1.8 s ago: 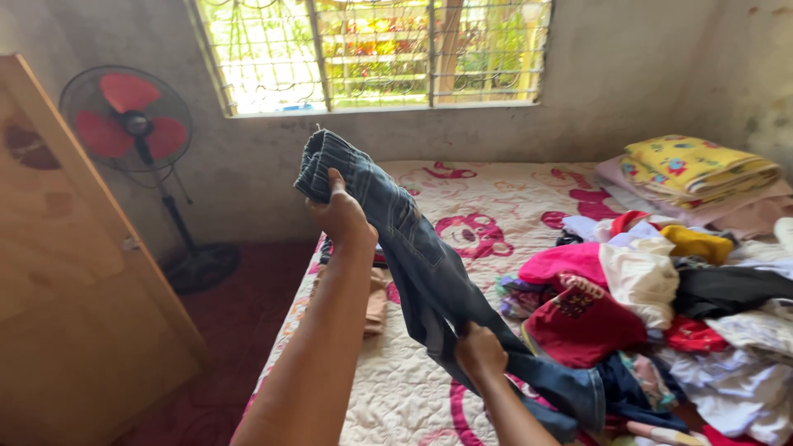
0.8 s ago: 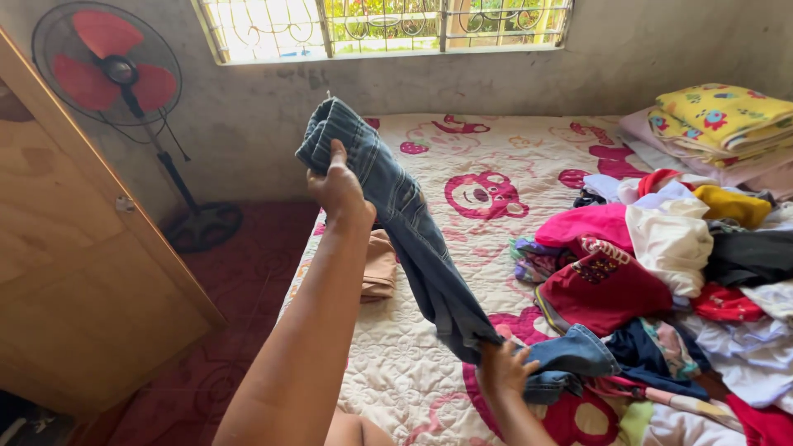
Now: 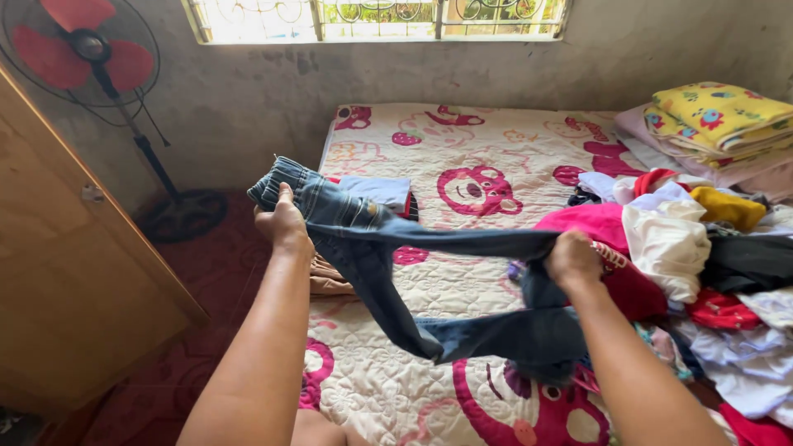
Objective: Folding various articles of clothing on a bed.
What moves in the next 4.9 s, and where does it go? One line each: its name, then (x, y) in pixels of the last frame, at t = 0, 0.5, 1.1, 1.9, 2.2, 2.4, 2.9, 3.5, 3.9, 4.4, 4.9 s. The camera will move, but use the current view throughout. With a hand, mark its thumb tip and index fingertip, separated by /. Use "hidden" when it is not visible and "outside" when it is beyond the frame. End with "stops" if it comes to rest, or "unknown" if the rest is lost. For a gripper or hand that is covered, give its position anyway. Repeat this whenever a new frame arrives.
blue denim jeans: (390, 242) (406, 311) (399, 322) (386, 346) (395, 353) (388, 359) (392, 351) (406, 348) (401, 347) (394, 347) (407, 345)
left hand: (286, 184)/(282, 186) (274, 244)/(267, 243) (222, 264)/(232, 269) (528, 417)/(519, 389) (562, 439)/(560, 397) (547, 445)/(550, 426) (559, 423)/(560, 411) (566, 397)/(564, 390) (561, 400)/(561, 389) (572, 427)/(558, 415) (557, 410)/(559, 400)
right hand: (559, 247)/(565, 243) (479, 382)/(495, 350) (562, 354)/(556, 349) (587, 411)/(600, 438) (585, 412)/(592, 407) (591, 420)/(592, 420) (576, 399)/(571, 418) (587, 390)/(579, 390) (566, 398)/(547, 418) (589, 405)/(594, 408) (606, 402)/(601, 413)

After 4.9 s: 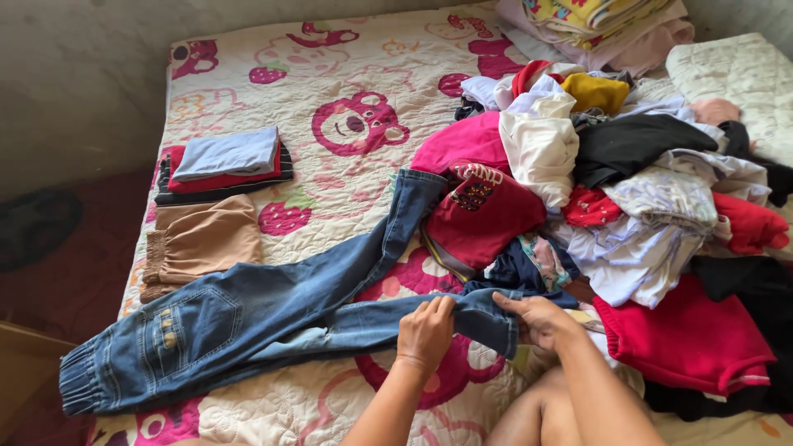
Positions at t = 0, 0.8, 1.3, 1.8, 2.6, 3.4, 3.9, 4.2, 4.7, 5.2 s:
blue denim jeans: (297, 297) (321, 288) (317, 300) (327, 296) (317, 302) (308, 322) (304, 319) (322, 307) (323, 308) (313, 319)
left hand: (451, 315)/(450, 305) (329, 344)/(342, 316) (296, 370)/(296, 337) (262, 376)/(270, 367) (293, 362)/(288, 352) (402, 346)/(401, 310) (373, 302)/(370, 289) (323, 330)/(326, 289) (288, 311)/(305, 285) (201, 341)/(210, 331)
right hand: (495, 294)/(495, 303) (529, 260)/(536, 261) (530, 299)/(536, 266) (448, 339)/(434, 326) (501, 313)/(500, 314) (507, 318)/(510, 304) (475, 263)/(477, 249) (397, 292)/(375, 269) (383, 244)/(382, 241) (422, 226)/(415, 227)

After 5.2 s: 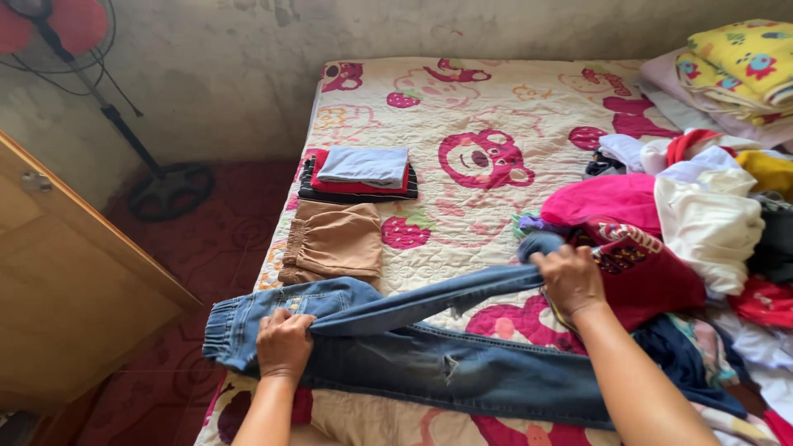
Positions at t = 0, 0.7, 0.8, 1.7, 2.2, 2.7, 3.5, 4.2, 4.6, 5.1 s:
blue denim jeans: (415, 334) (402, 354) (400, 357) (392, 365) (401, 360) (406, 363) (405, 366) (435, 362) (432, 344) (442, 347)
left hand: (308, 326)/(317, 319) (345, 367)/(336, 353) (392, 371)/(382, 356) (491, 360)/(493, 355) (456, 365)/(447, 336) (351, 291)/(353, 297) (362, 293)/(361, 280) (248, 334)/(257, 341) (266, 325)/(255, 343) (264, 317)/(265, 322)
right hand: (545, 267)/(536, 266) (626, 391)/(609, 362) (633, 368)/(637, 358) (643, 384)/(626, 374) (629, 371)/(622, 373) (647, 384)/(648, 404) (655, 357)/(655, 357) (394, 325)/(393, 310) (381, 319)/(379, 287) (387, 315)/(389, 287)

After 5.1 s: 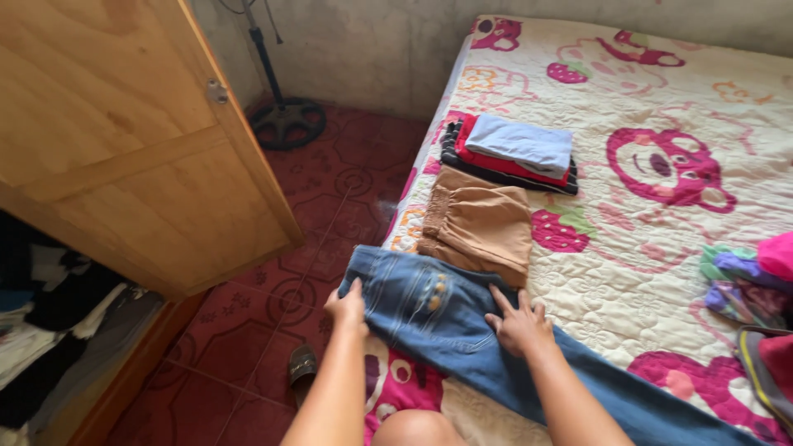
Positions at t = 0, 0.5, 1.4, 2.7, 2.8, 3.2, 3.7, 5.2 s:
blue denim jeans: (539, 369) (535, 381) (501, 376) (526, 365) (526, 360) (495, 336) (460, 322) (519, 344)
left hand: (356, 278)/(355, 283) (351, 292)/(331, 282) (631, 380)/(587, 336) outside outside/(791, 408) (691, 339)/(666, 343) (539, 317)/(515, 321) (636, 386)/(581, 342)
right hand: (487, 316)/(493, 285) (536, 328)/(541, 317) outside outside/(792, 429) (779, 418)/(764, 419) outside/(619, 427) (606, 409)/(616, 390) (674, 360)/(668, 356)

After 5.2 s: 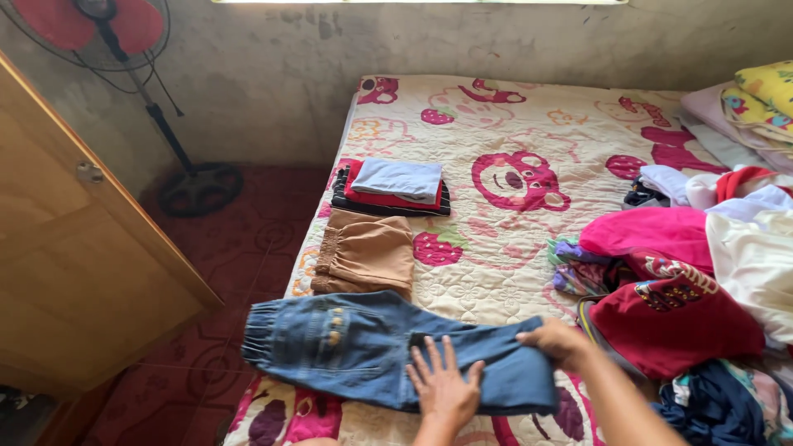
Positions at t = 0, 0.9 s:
left hand: (479, 364)/(440, 337) (343, 296)/(395, 319)
right hand: (516, 336)/(515, 334) (374, 288)/(383, 301)

